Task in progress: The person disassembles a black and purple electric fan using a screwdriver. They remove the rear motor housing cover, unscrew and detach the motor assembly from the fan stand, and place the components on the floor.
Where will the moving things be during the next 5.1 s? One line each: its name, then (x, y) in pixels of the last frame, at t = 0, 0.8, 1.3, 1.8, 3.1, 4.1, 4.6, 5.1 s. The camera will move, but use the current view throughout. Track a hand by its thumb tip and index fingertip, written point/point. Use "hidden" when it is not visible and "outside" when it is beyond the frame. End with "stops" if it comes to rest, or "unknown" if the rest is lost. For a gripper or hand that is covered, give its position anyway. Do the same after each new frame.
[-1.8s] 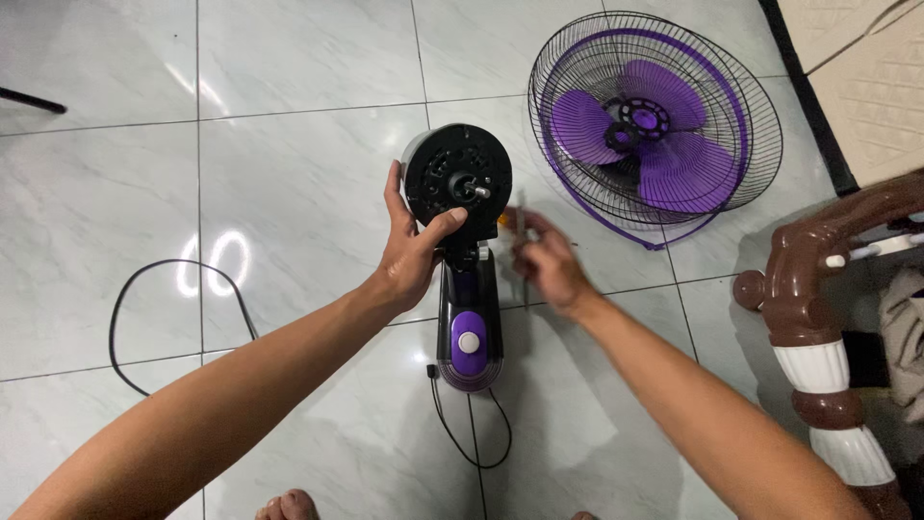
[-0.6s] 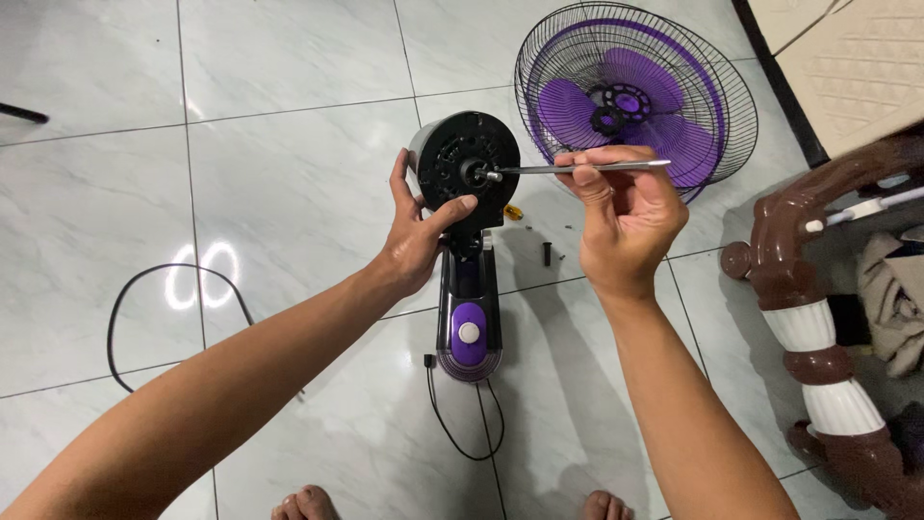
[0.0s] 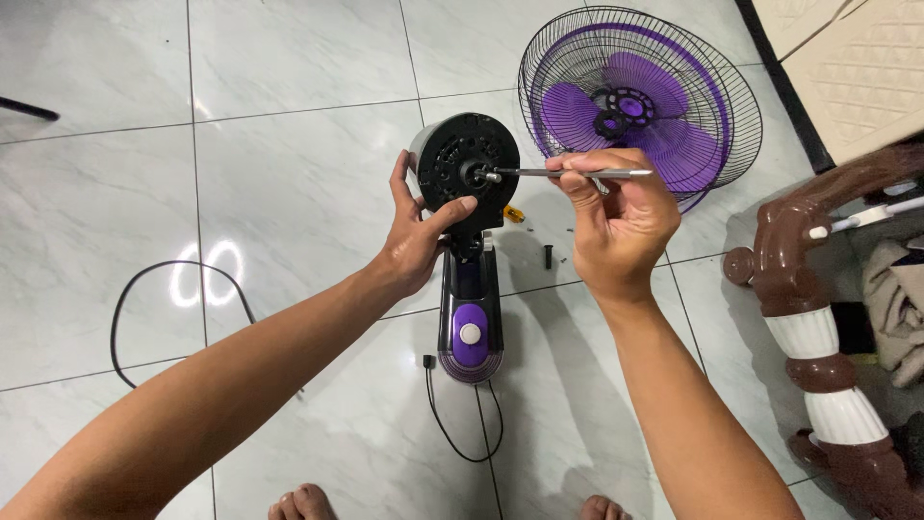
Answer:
metal screwdriver shaft: (575, 173) (570, 177) (566, 181) (555, 195) (558, 181) stops
right hand: (564, 172)/(576, 163) (558, 176)/(570, 169) (553, 181)/(564, 174) (535, 193)/(546, 184) (562, 182)/(587, 174) (573, 185)/(593, 176) (569, 189)/(578, 173) (577, 189)/(605, 176)

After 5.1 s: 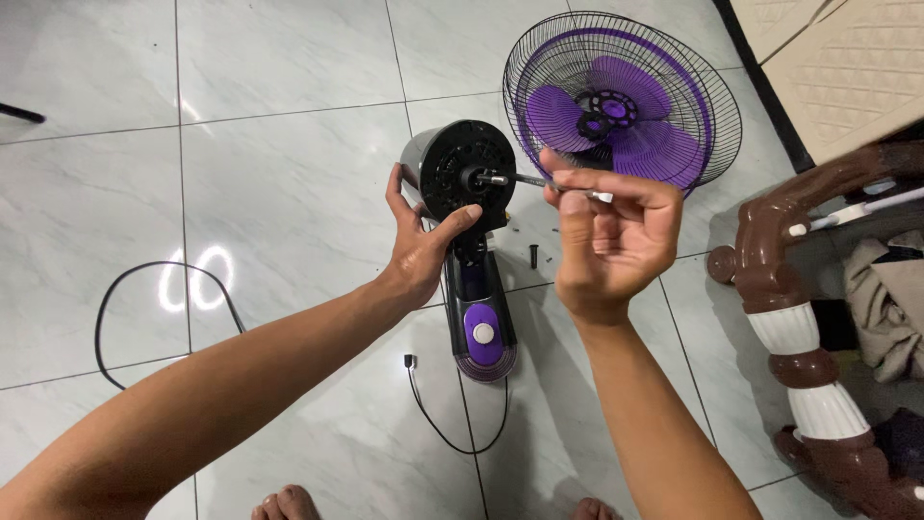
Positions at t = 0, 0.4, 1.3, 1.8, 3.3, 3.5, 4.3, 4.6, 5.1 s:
metal screwdriver shaft: (557, 185) (555, 182) (533, 190) (557, 220) (559, 186) (644, 175) (541, 235) (528, 227) (494, 211)
left hand: (474, 212)/(396, 171) (473, 213)/(397, 174) (475, 214)/(397, 174) (477, 216)/(406, 178) (470, 207)/(397, 172) (467, 207)/(397, 172) (467, 211)/(399, 165) (466, 215)/(400, 173) (451, 207)/(368, 176)
right hand: (572, 191)/(598, 178) (573, 186)/(576, 174) (549, 185)/(566, 178) (524, 186)/(517, 171) (544, 177)/(533, 159) (604, 170)/(594, 156) (533, 219)/(524, 210) (517, 205)/(509, 194) (475, 194)/(468, 188)

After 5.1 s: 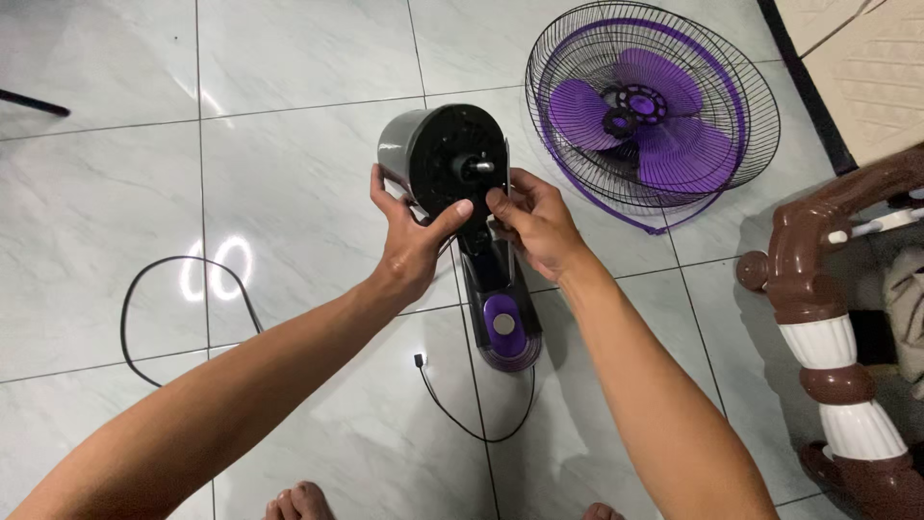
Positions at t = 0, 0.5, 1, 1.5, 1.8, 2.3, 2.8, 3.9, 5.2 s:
black and purple fan body (motor and stand): (469, 221) (471, 217) (483, 211) (480, 204) (478, 205) (481, 223) (480, 195) (499, 199) (496, 202)
metal screwdriver shaft: (508, 209) (567, 215) (551, 207) hidden hidden hidden hidden hidden hidden
left hand: (463, 206)/(379, 173) (469, 211)/(389, 162) (495, 205)/(407, 146) (492, 202)/(401, 148) (494, 215)/(397, 144) (417, 106)/(465, 143) (390, 114)/(463, 115) (437, 116)/(491, 113) (419, 122)/(494, 122)
right hand: (488, 192)/(482, 185) (567, 216)/(566, 223) (545, 211)/(552, 214) (545, 155)/(551, 152) (438, 194)/(539, 102) (451, 200)/(544, 122) (452, 180)/(542, 94) (498, 180)/(579, 98) (551, 216)/(563, 203)

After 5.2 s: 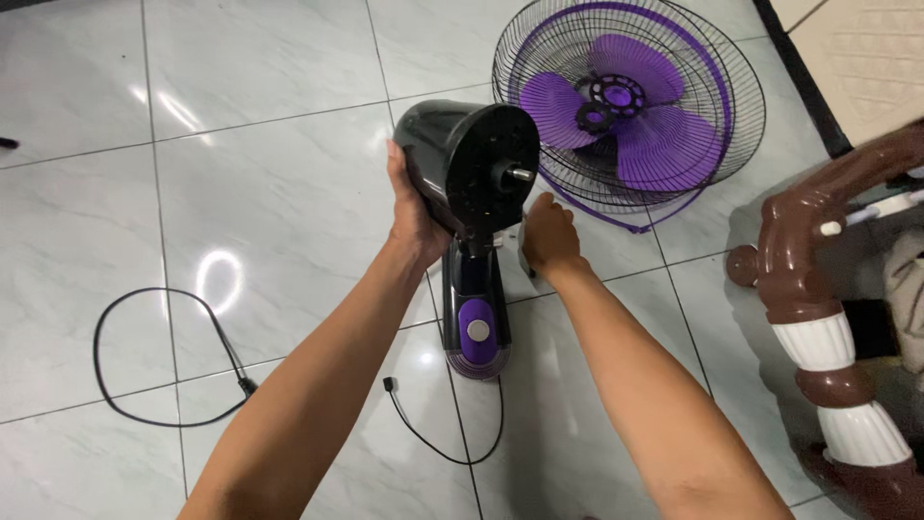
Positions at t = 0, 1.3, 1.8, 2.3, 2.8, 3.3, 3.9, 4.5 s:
metal screwdriver shaft: hidden (529, 265) (535, 258) (518, 257) (513, 253) (515, 255) (556, 204) (545, 205)
left hand: (380, 143)/(462, 137) (373, 161)/(428, 132) (378, 159)/(424, 133) (381, 168)/(426, 145) (419, 199)/(425, 151) (463, 209)/(447, 164) (458, 213)/(435, 159) (465, 214)/(436, 162)
right hand: (530, 226)/(542, 212) (540, 278)/(530, 264) (551, 271)/(541, 261) (524, 270)/(517, 263) (517, 262)/(512, 259) (520, 262)/(514, 259) (471, 220)/(531, 219) (470, 228)/(530, 235)

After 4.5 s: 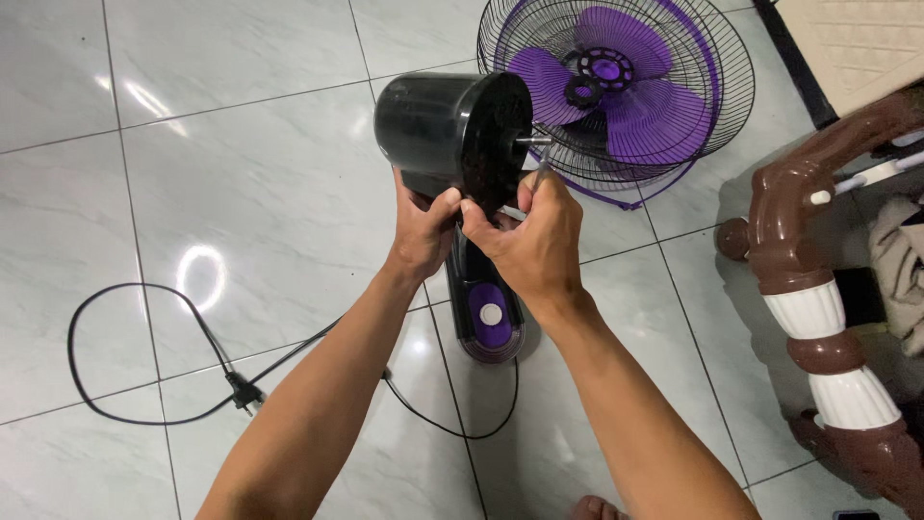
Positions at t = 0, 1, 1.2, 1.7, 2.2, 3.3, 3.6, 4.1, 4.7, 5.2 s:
black and purple fan body (motor and stand): (465, 195) (460, 199) (462, 197) (468, 198) (470, 199) (470, 198) (472, 198) (472, 200) (466, 200) (422, 192)
metal screwdriver shaft: (537, 179) (561, 189) (557, 219) (543, 219) (548, 218) (540, 226) (548, 194) (548, 192) (576, 254) (560, 231)
left hand: (456, 192)/(424, 141) (436, 197)/(456, 162) (436, 199)/(460, 161) (446, 197)/(463, 164) (449, 202)/(466, 164) (455, 202)/(458, 158) (461, 198)/(464, 162) (459, 204)/(466, 162) (453, 205)/(447, 160) (402, 192)/(405, 154)
right hand: (462, 204)/(523, 210) (546, 188)/(548, 214) (551, 225)/(550, 222) (538, 223)/(537, 211) (543, 219)/(543, 214) (528, 218)/(544, 235) (460, 218)/(525, 211) (468, 219)/(524, 206) (572, 238)/(574, 220) (551, 229)/(559, 232)

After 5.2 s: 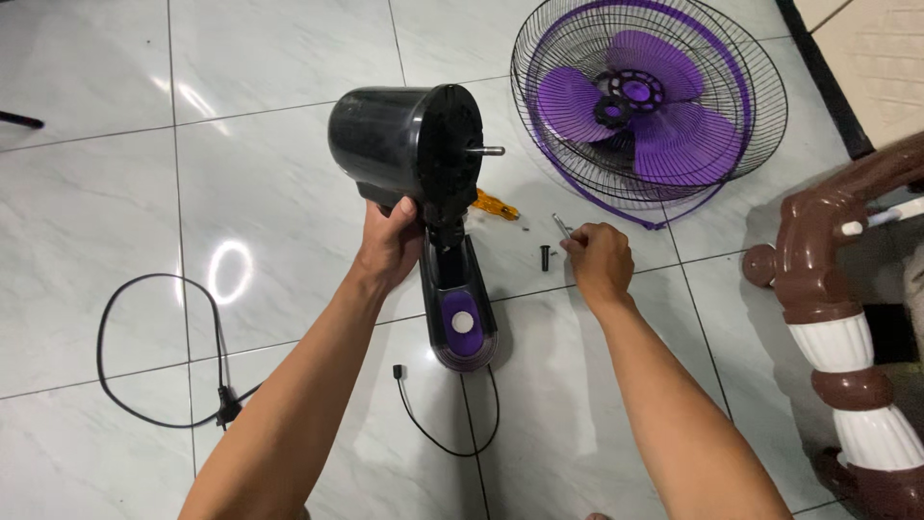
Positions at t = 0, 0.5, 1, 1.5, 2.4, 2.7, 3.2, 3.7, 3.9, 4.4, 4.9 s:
left hand: (408, 203)/(417, 163) (393, 192)/(412, 153) (364, 157)/(402, 138) (363, 154)/(410, 138) (367, 116)/(417, 119) (358, 116)/(419, 116) (333, 120)/(415, 120) (335, 120)/(418, 125) (335, 120)/(415, 126) (344, 118)/(422, 130) (349, 119)/(418, 125)
right hand: (565, 243)/(573, 246) (458, 226)/(524, 103) (412, 192)/(483, 90) (412, 194)/(493, 98) (419, 204)/(497, 103) (413, 212)/(499, 103) (410, 242)/(503, 171) (475, 194)/(487, 167) (497, 177)/(487, 169) (493, 176)/(482, 174) (495, 177)/(492, 173)

